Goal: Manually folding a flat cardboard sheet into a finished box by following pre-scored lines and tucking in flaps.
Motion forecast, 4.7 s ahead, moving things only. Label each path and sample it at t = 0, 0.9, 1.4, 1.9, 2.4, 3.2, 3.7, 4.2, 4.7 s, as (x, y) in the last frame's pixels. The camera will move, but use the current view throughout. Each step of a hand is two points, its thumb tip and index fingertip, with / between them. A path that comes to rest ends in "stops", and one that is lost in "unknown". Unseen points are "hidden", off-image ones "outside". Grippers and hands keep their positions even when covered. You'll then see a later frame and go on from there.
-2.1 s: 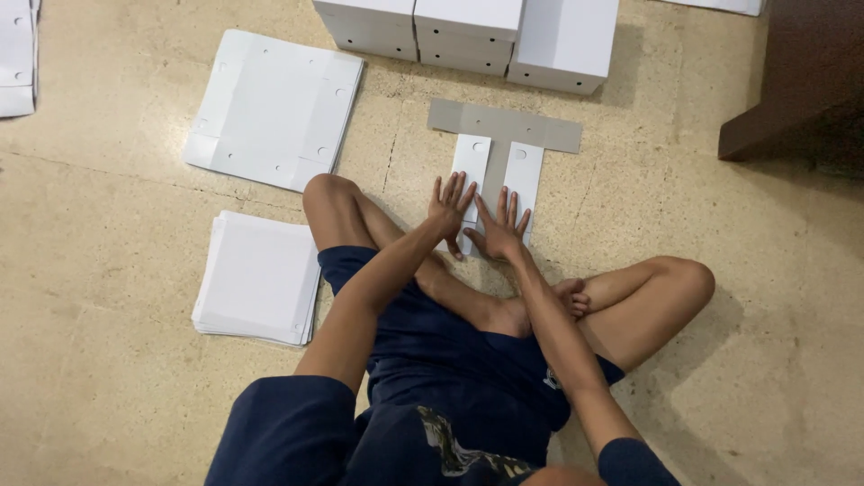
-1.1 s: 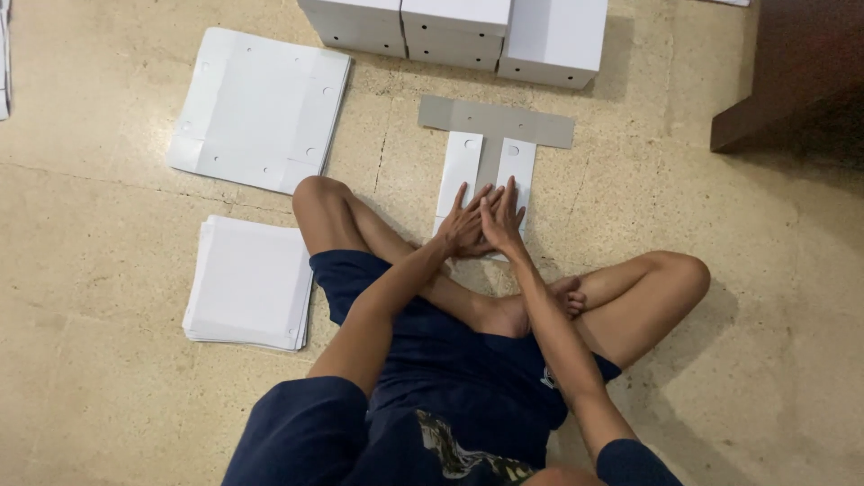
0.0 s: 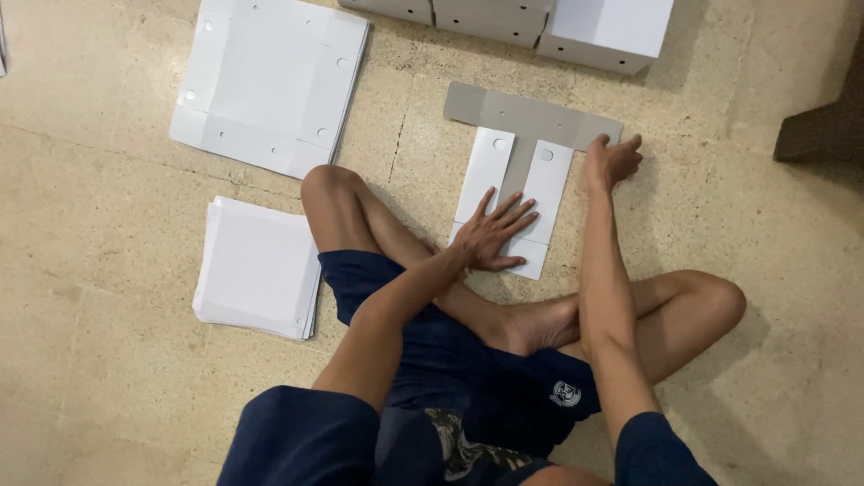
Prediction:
white and grey cardboard box blank: (514, 181) (510, 188) (510, 189) (517, 192) (522, 197) stops
left hand: (523, 261)/(537, 216) (522, 266)/(536, 220) (523, 265)/(535, 221) (527, 257)/(524, 222) (527, 256)/(517, 214) (519, 263)/(522, 210) (491, 152)/(454, 136) (509, 157)/(497, 129) (520, 143)/(514, 112)
right hand: (604, 140)/(637, 136) (530, 148)/(556, 119) (510, 155)/(537, 124) (498, 170)/(513, 138) (491, 189)/(500, 157) (490, 196)/(498, 167) (490, 197)/(500, 168) (489, 196)/(501, 179) (490, 200)/(506, 168)

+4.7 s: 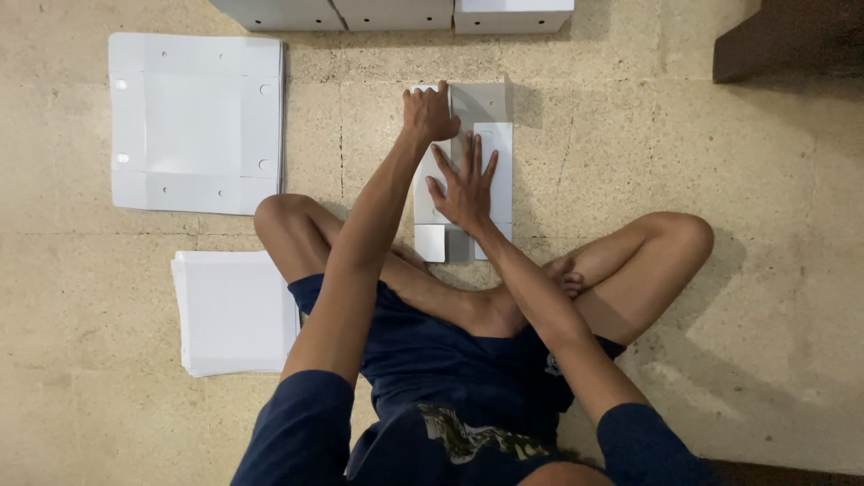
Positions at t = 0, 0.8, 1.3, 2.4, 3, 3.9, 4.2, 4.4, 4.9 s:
left hand: (450, 117)/(437, 88) (460, 141)/(429, 93) (458, 144)/(430, 110) (455, 143)/(431, 127) (446, 141)/(436, 134) (443, 145)/(436, 139) (445, 144)/(438, 139) (443, 141)/(435, 135) (421, 130)/(403, 95)
right hand: (428, 180)/(435, 145) (430, 175)/(438, 154) (429, 175)/(436, 152) (440, 171)/(451, 144) (467, 152)/(494, 130) (469, 142)/(504, 106) (474, 149)/(500, 113) (479, 150)/(496, 115) (489, 147)/(504, 112)

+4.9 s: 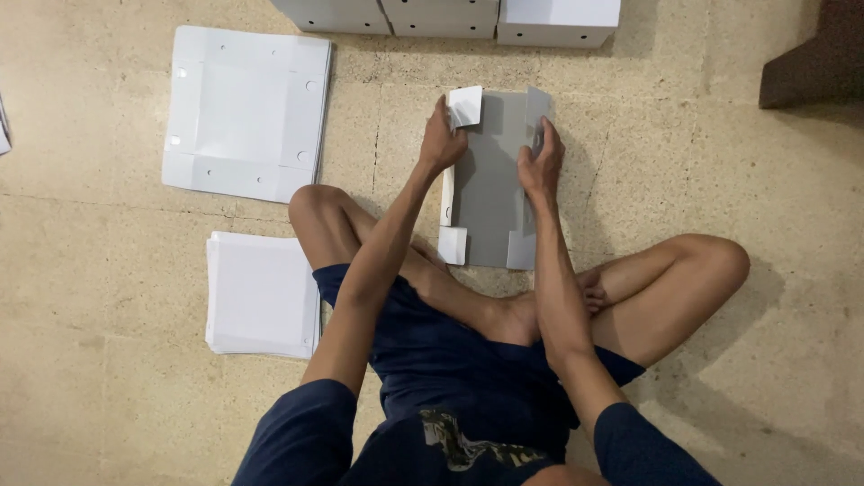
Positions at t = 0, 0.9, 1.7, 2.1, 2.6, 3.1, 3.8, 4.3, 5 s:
white and grey cardboard box blank: (493, 180) (495, 187) (494, 194) stops
left hand: (458, 130)/(443, 95) (455, 115)/(456, 111) (450, 143)/(452, 121) (455, 156)/(456, 123) (456, 158)/(459, 127) (453, 159)/(458, 131) (455, 158)/(460, 130) (452, 157)/(460, 121) (452, 153)/(456, 109)
right hand: (524, 151)/(542, 117) (549, 132)/(554, 122) (542, 152)/(549, 115) (546, 162)/(543, 122) (539, 159)/(543, 131) (538, 162)/(536, 135) (538, 157)/(538, 134) (541, 161)/(535, 131) (545, 163)/(536, 129)

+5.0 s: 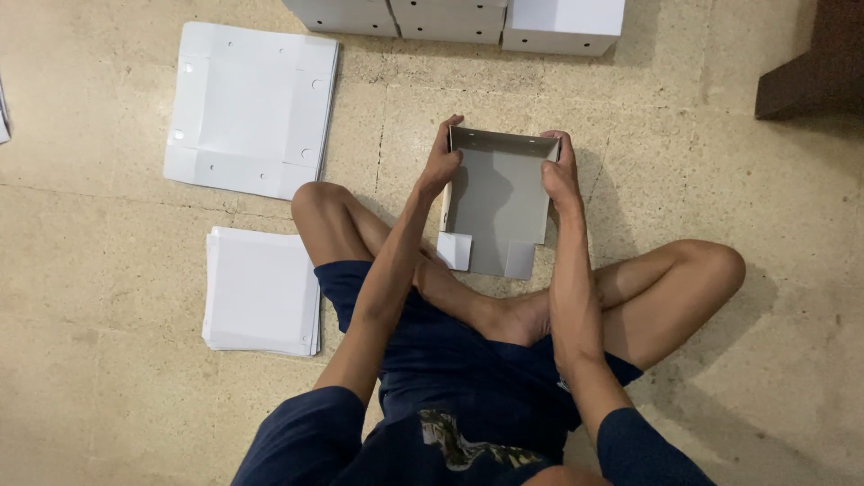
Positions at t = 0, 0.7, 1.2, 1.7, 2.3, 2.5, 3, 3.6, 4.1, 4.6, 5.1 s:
left hand: (457, 159)/(462, 116) (454, 167)/(451, 141) (450, 180)/(448, 148) (452, 175)/(456, 135) (452, 176)/(454, 131) (451, 178)/(449, 134) stops
right hand: (549, 170)/(541, 137) (548, 168)/(553, 163) (551, 179)/(567, 151) (548, 184)/(558, 139) stops

